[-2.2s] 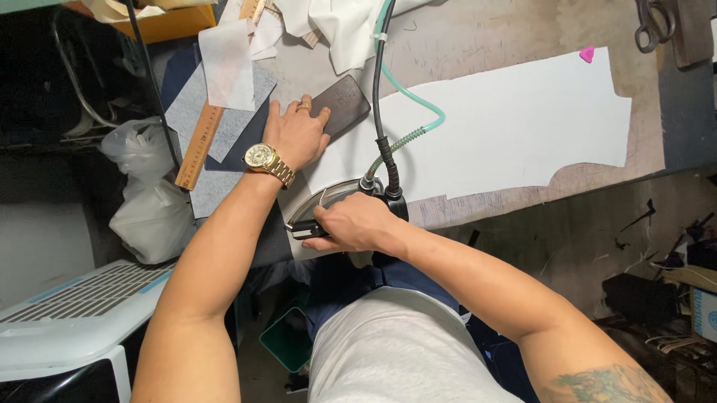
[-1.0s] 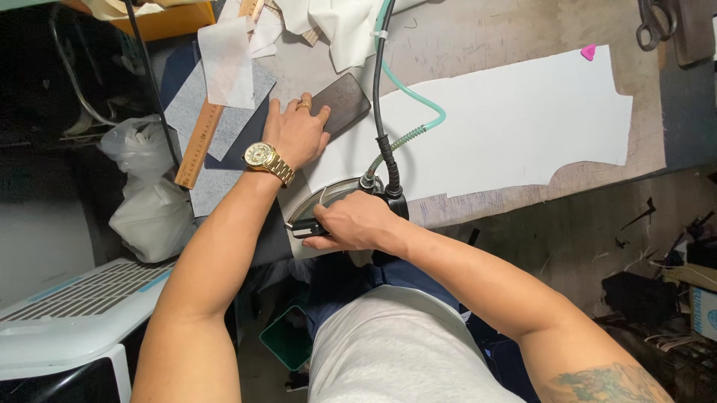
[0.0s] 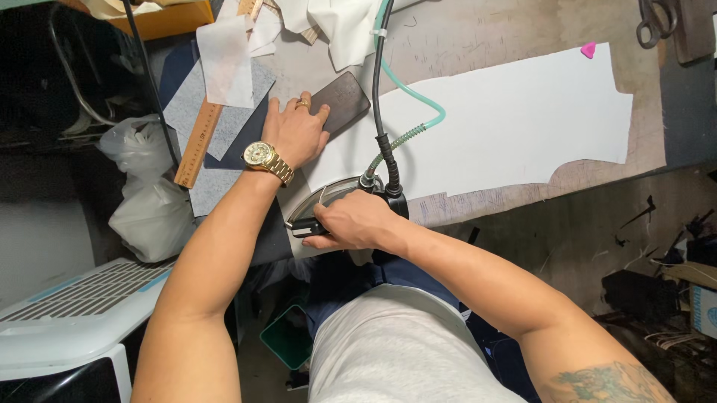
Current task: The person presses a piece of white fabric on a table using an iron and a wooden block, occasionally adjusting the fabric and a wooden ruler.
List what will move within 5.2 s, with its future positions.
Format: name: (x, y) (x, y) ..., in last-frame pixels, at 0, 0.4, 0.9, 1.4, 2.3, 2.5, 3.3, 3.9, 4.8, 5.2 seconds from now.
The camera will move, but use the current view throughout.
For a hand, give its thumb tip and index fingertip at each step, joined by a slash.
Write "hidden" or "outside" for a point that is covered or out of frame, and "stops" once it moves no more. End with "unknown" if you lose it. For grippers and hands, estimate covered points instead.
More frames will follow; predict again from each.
steam iron with black handle: (345, 212) (346, 211) (349, 220) (447, 244) (578, 152) (532, 120) (534, 145) (543, 154) (551, 167) (553, 165)
dark brown wooden block: (333, 107) (333, 108) (338, 140) (348, 224) (394, 140) (401, 151) (404, 155) (402, 155) (358, 143) (314, 194)
left hand: (325, 135)/(326, 111) (325, 134)/(326, 110) (323, 163)/(336, 133) (337, 244)/(346, 219) (419, 161)/(410, 138) (434, 166)/(421, 150) (435, 173)/(422, 161) (425, 176)/(422, 163) (396, 159)/(376, 153) (352, 203)/(332, 202)
right hand: (309, 242)/(333, 222) (310, 242)/(334, 222) (310, 254)/(336, 230) (413, 272)/(440, 257) (566, 152)/(575, 146) (527, 134)/(551, 120) (528, 167)/(551, 147) (537, 180)/(557, 158) (547, 196)/(573, 176) (555, 195)/(556, 176)

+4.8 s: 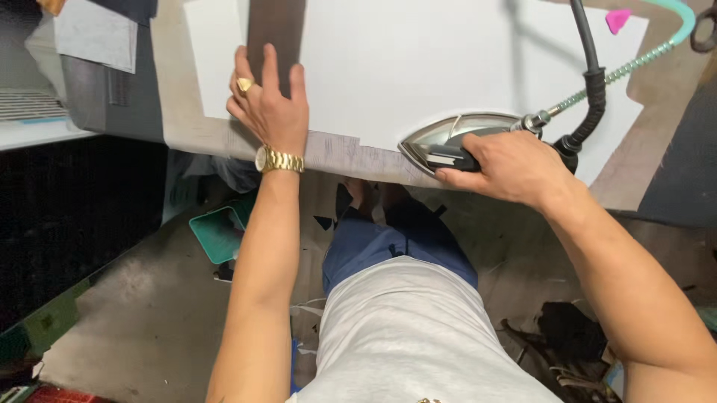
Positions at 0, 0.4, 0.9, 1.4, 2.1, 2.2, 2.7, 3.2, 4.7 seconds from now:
dark brown wooden block: (274, 34) (199, 77) (249, 29) (223, 10) outside outside stops
long wooden ruler: outside outside outside outside outside outside outside outside (174, 199)
left hand: (299, 67)/(272, 47) (224, 99)/(193, 85) (256, 60)/(228, 35) (210, 32)/(179, 6) outside outside outside (47, 135)/(34, 117) (86, 206)/(80, 208)
right hand: (438, 176)/(485, 166) (439, 177)/(464, 159) (454, 130)/(473, 117) (461, 97)/(480, 100) (462, 96)/(480, 103) (461, 97)/(481, 104) (454, 105)/(468, 112) (315, 119)/(319, 117) (248, 114)/(242, 102)

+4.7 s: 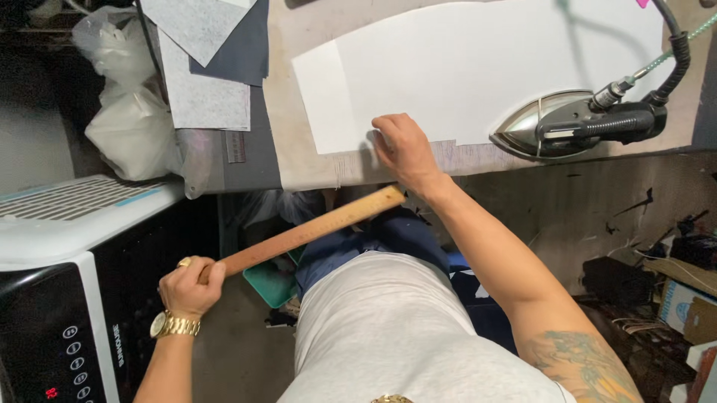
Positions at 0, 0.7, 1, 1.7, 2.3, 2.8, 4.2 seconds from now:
long wooden ruler: (305, 233) (256, 207) (358, 172) (365, 152) (277, 154) (233, 36) (252, 37)
left hand: (223, 261)/(215, 265) (195, 256)/(191, 260) (290, 217)/(289, 206) (344, 185)/(345, 200) (288, 264)/(292, 282) (238, 147)/(241, 174) (393, 6)/outside
right hand: (376, 135)/(372, 126) (338, 166)/(337, 131) (384, 142)/(391, 130) (427, 135)/(435, 124) (404, 137)/(408, 126) (370, 191)/(371, 178) (592, 79)/(595, 71)

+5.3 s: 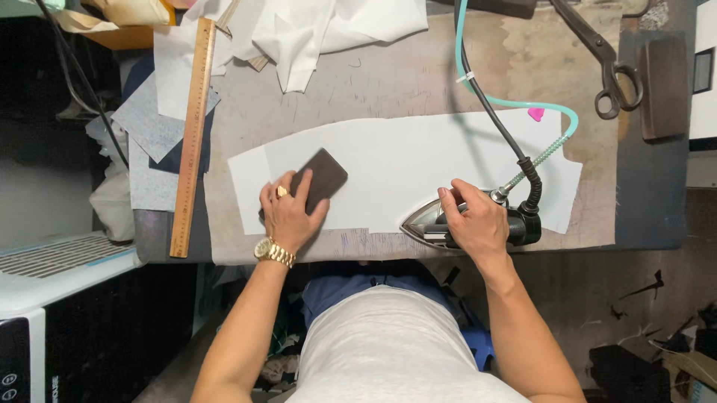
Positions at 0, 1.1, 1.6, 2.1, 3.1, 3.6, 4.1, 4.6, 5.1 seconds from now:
steam iron with black handle: (465, 223) (465, 223) (465, 223) (465, 223) (465, 223) (465, 223) (464, 220) (461, 226) (481, 254)
dark brown wooden block: (307, 188) (259, 189) (259, 189) (259, 189) (259, 189) (293, 181) (366, 172) (386, 184) (456, 184)
right hand: (440, 193)/(449, 184) (437, 193)/(449, 186) (443, 196)/(451, 189) (439, 194)/(448, 185) (449, 188)/(461, 181) (448, 184)/(459, 178) (444, 214)/(460, 221) (434, 254)/(461, 234) (455, 284)/(483, 268)

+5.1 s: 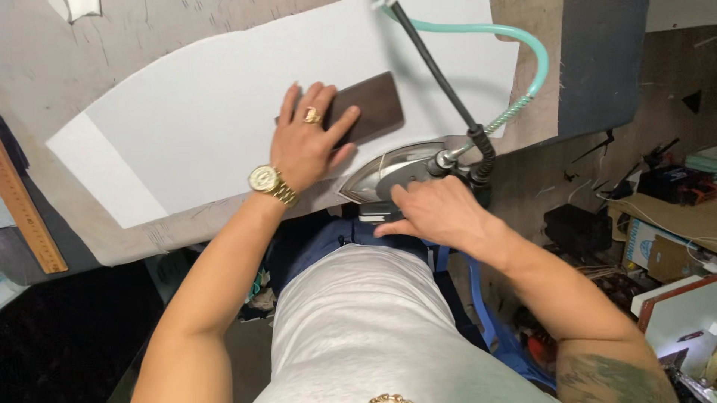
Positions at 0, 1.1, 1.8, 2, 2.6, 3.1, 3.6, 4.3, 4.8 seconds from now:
steam iron with black handle: (411, 182) (331, 118) (354, 103) (356, 105) (344, 114) stops
dark brown wooden block: (353, 113) (169, 147) (161, 150) (112, 160) (66, 218) stops
navy blue fabric piece: hidden hidden hidden hidden (438, 363) (438, 363) (437, 361) outside (365, 396)
left hand: (357, 141)/(358, 109) (200, 167)/(163, 158) (192, 173)/(149, 162) (144, 179)/(101, 173) (221, 260)/(225, 250) (370, 316)/(383, 322) (367, 351)/(373, 348) (402, 401)/outside outside
right hand: (378, 235)/(410, 206) (283, 158)/(319, 135) (306, 143)/(347, 115) (314, 138)/(358, 113) (285, 250)/(292, 237) (375, 360)/(370, 360) (407, 370)/(404, 375) outside (371, 395)/(382, 338)

